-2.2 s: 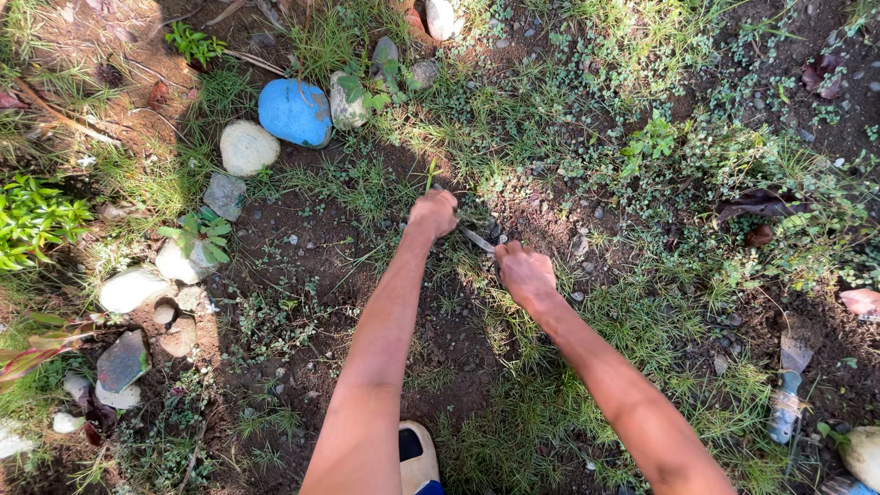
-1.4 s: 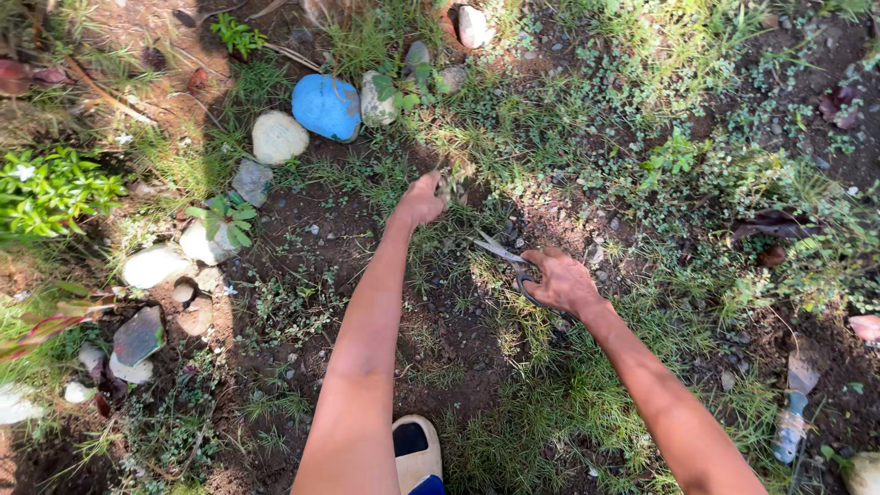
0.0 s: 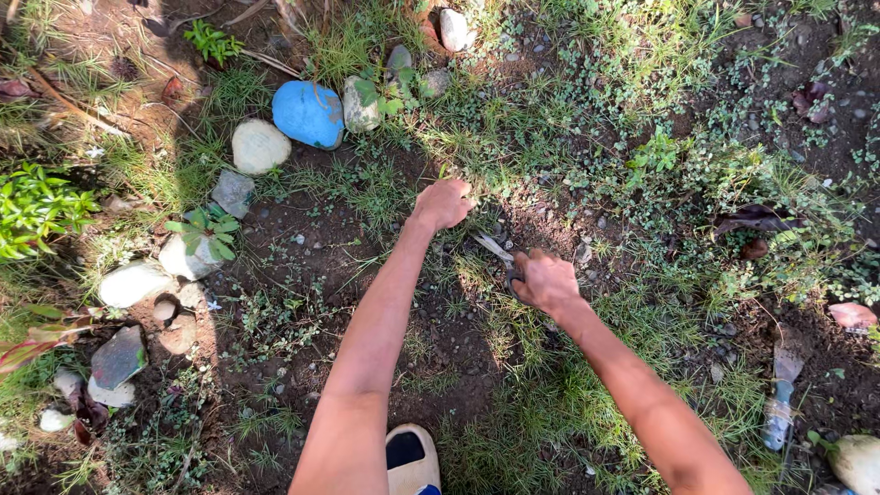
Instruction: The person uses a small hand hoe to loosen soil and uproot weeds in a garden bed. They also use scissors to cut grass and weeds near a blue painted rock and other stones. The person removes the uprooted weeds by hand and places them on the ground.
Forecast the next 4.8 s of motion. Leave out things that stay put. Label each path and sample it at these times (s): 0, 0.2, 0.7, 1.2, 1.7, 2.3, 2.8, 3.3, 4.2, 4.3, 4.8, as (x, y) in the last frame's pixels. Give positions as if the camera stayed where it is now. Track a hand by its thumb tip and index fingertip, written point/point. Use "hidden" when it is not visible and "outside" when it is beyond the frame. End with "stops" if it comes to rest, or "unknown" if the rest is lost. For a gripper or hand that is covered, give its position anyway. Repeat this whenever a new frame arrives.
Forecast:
scissors with gray handles: (507, 258) (510, 260) (506, 267) (549, 262) (545, 259) (527, 249) (552, 253) (588, 266) (626, 300) stops
small hand hoe with rusty blade and blue handle: (784, 389) (784, 389) (784, 389) (784, 389) (784, 389) (784, 389) (784, 389) (784, 389) (784, 389) (784, 389) (805, 345)
left hand: (471, 203)/(463, 198) (473, 202)/(466, 193) (481, 145)/(475, 147) (479, 199)/(467, 194) (462, 199)/(465, 200) (471, 216)/(473, 208) (511, 191)/(489, 187) (488, 170)/(486, 172) (676, 204)/(650, 183) (736, 257)/(712, 240) (810, 318)/(793, 293)
right hand: (517, 282)/(521, 263) (521, 285)/(521, 261) (518, 280)/(518, 274) (547, 285)/(564, 257) (550, 284)/(558, 254) (531, 275)/(541, 250) (559, 280)/(566, 255) (592, 290)/(605, 261) (724, 320)/(736, 312) (795, 346)/(816, 341) (813, 363)/(841, 379)

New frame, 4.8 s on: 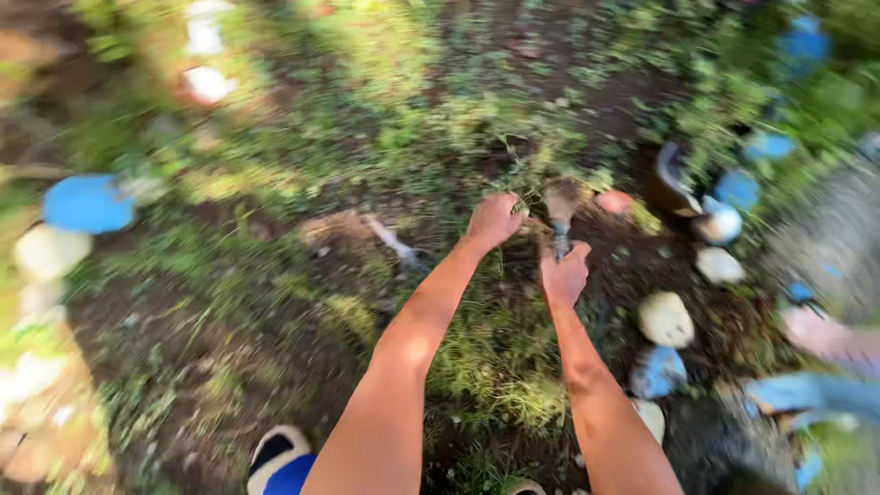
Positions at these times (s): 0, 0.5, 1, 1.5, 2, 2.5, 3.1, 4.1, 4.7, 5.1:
small hand hoe with rusty blade and blue handle: (561, 231) (396, 258) (294, 291) (261, 293) (253, 278) (247, 305) (234, 316) (251, 308) (265, 297) (260, 288)
uprooted weed clump with soil: hidden hidden hidden (223, 258) (188, 270) hidden hidden hidden hidden hidden
left hand: (526, 215)/(512, 201) (246, 248)/(237, 245) (244, 273)/(243, 268) (214, 266)/(215, 256) (179, 302)/(179, 288) (183, 292)/(182, 275) (180, 299)/(182, 279) (171, 278)/(162, 260) (161, 334)/(188, 291) (145, 262)/(153, 265)
right hand: (540, 249)/(566, 249) (365, 283)/(373, 276) (264, 321)/(276, 287) (222, 310)/(238, 280) (202, 299)/(216, 266) (201, 329)/(209, 294) (189, 337)/(193, 300) (221, 333)/(216, 300) (213, 321)/(225, 290) (209, 311)/(225, 282)

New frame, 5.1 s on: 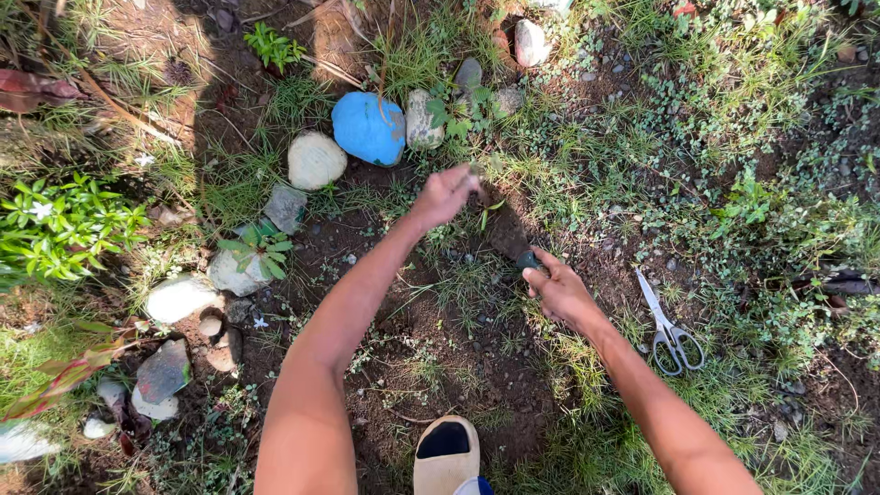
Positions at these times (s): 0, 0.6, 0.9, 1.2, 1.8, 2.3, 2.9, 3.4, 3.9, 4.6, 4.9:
small hand hoe with rusty blade and blue handle: (524, 256) (524, 251) (531, 258) (486, 251) (531, 258) (463, 248) (464, 242) (475, 234) (491, 222) (482, 215) (542, 216)
small uprooted weed: hidden hidden hidden hidden hidden hidden hidden hidden (379, 211) (383, 135) hidden
left hand: (473, 187)/(473, 190) (470, 225)/(470, 218) (466, 222)/(457, 216) (486, 213)/(477, 205) (475, 198)/(475, 187) (398, 265)/(401, 252) (422, 296)/(425, 268) (317, 298)/(322, 285) (380, 226)/(377, 213) (394, 144)/(386, 132) (477, 198)/(474, 189)
right hand: (526, 274)/(536, 248) (526, 271)/(539, 244) (533, 280)/(543, 251) (482, 267)/(495, 234) (538, 273)/(540, 247) (468, 261)/(467, 241) (468, 255)/(463, 237) (477, 248)/(479, 226) (502, 239)/(499, 216) (487, 230)/(490, 204) (581, 230)/(590, 208)

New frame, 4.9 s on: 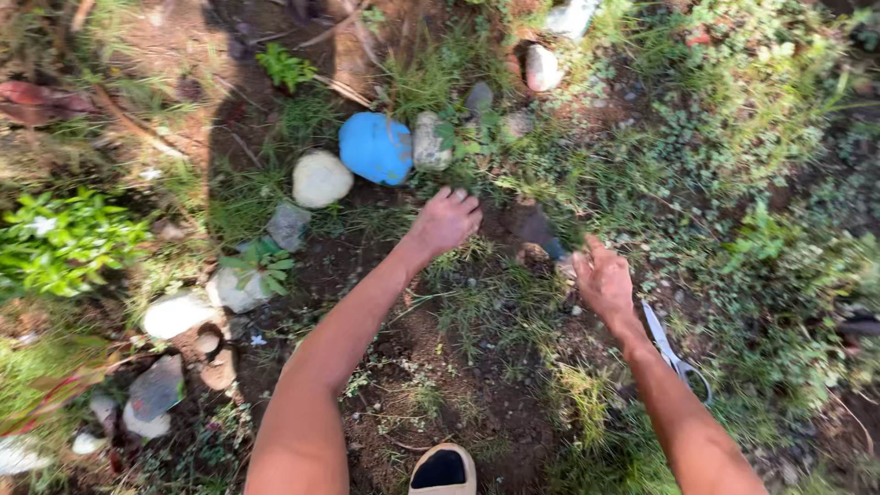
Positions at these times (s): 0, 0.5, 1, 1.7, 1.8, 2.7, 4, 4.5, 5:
scissors with gray handles: (670, 356) (665, 344) (658, 339) (480, 232) (479, 226) (479, 204) (473, 196) (495, 211) (490, 211)
left hand: (470, 223)/(468, 214) (609, 284)/(614, 287) (544, 241)/(538, 233) (417, 209)/(431, 197) (409, 202)/(426, 189) (420, 193)/(423, 193) (423, 188)/(423, 185) stops
right hand: (574, 256)/(583, 233) (647, 343)/(658, 331) (651, 349)/(643, 316) (491, 258)/(492, 230) (490, 255)/(491, 227) (488, 245)/(484, 221) (490, 242)/(490, 210) (488, 242)/(488, 219) (483, 244)/(483, 221)

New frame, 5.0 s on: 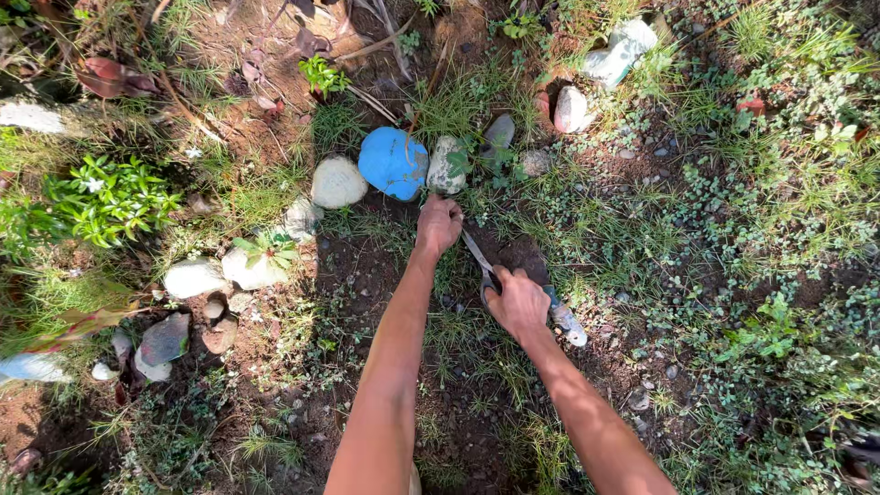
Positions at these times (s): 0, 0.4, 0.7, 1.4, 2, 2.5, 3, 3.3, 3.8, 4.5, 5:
scissors with gray handles: (487, 267) (488, 267) (481, 256) (500, 269) (502, 262) (543, 256) (549, 229) (543, 220) (592, 229) (566, 281) (520, 288)
left hand: (456, 216)/(456, 212) (459, 216)/(456, 211) (456, 219)/(455, 215) (467, 240)/(463, 236) (437, 214)/(433, 212) (491, 249)/(483, 248) (517, 273)/(514, 267) (518, 278)/(516, 274) (353, 257)/(348, 246) (387, 235)/(382, 236) (451, 269)/(453, 257)
right hand: (488, 291)/(496, 268) (489, 292)/(499, 270) (481, 277)/(490, 257) (502, 294)/(513, 270) (506, 285)/(516, 268) (543, 280)/(561, 256) (547, 254)/(568, 227) (544, 243)/(560, 220) (592, 259)/(614, 230) (566, 302)/(577, 274) (524, 313)/(525, 284)

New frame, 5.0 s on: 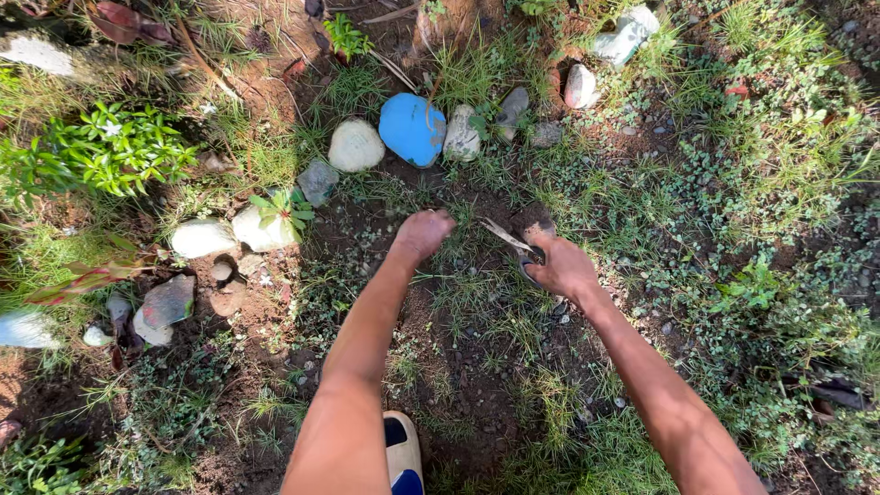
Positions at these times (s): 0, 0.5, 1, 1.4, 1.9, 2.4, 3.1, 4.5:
scissors with gray handles: (523, 247) (488, 258) (475, 258) (488, 258) (504, 262) (485, 242) (512, 236) (520, 200)
left hand: (451, 237)/(453, 226) (441, 221)/(444, 218) (459, 225)/(456, 218) (439, 197)/(442, 193) (459, 221)/(466, 212) (461, 218)/(459, 210) (450, 179)/(443, 168) (469, 220)/(472, 214)
right hand: (527, 270)/(527, 245) (497, 278)/(499, 257) (482, 278)/(491, 265) (495, 269)/(500, 267) (506, 284)/(518, 261) (488, 262)/(501, 249) (514, 262)/(526, 233) (525, 230)/(541, 200)

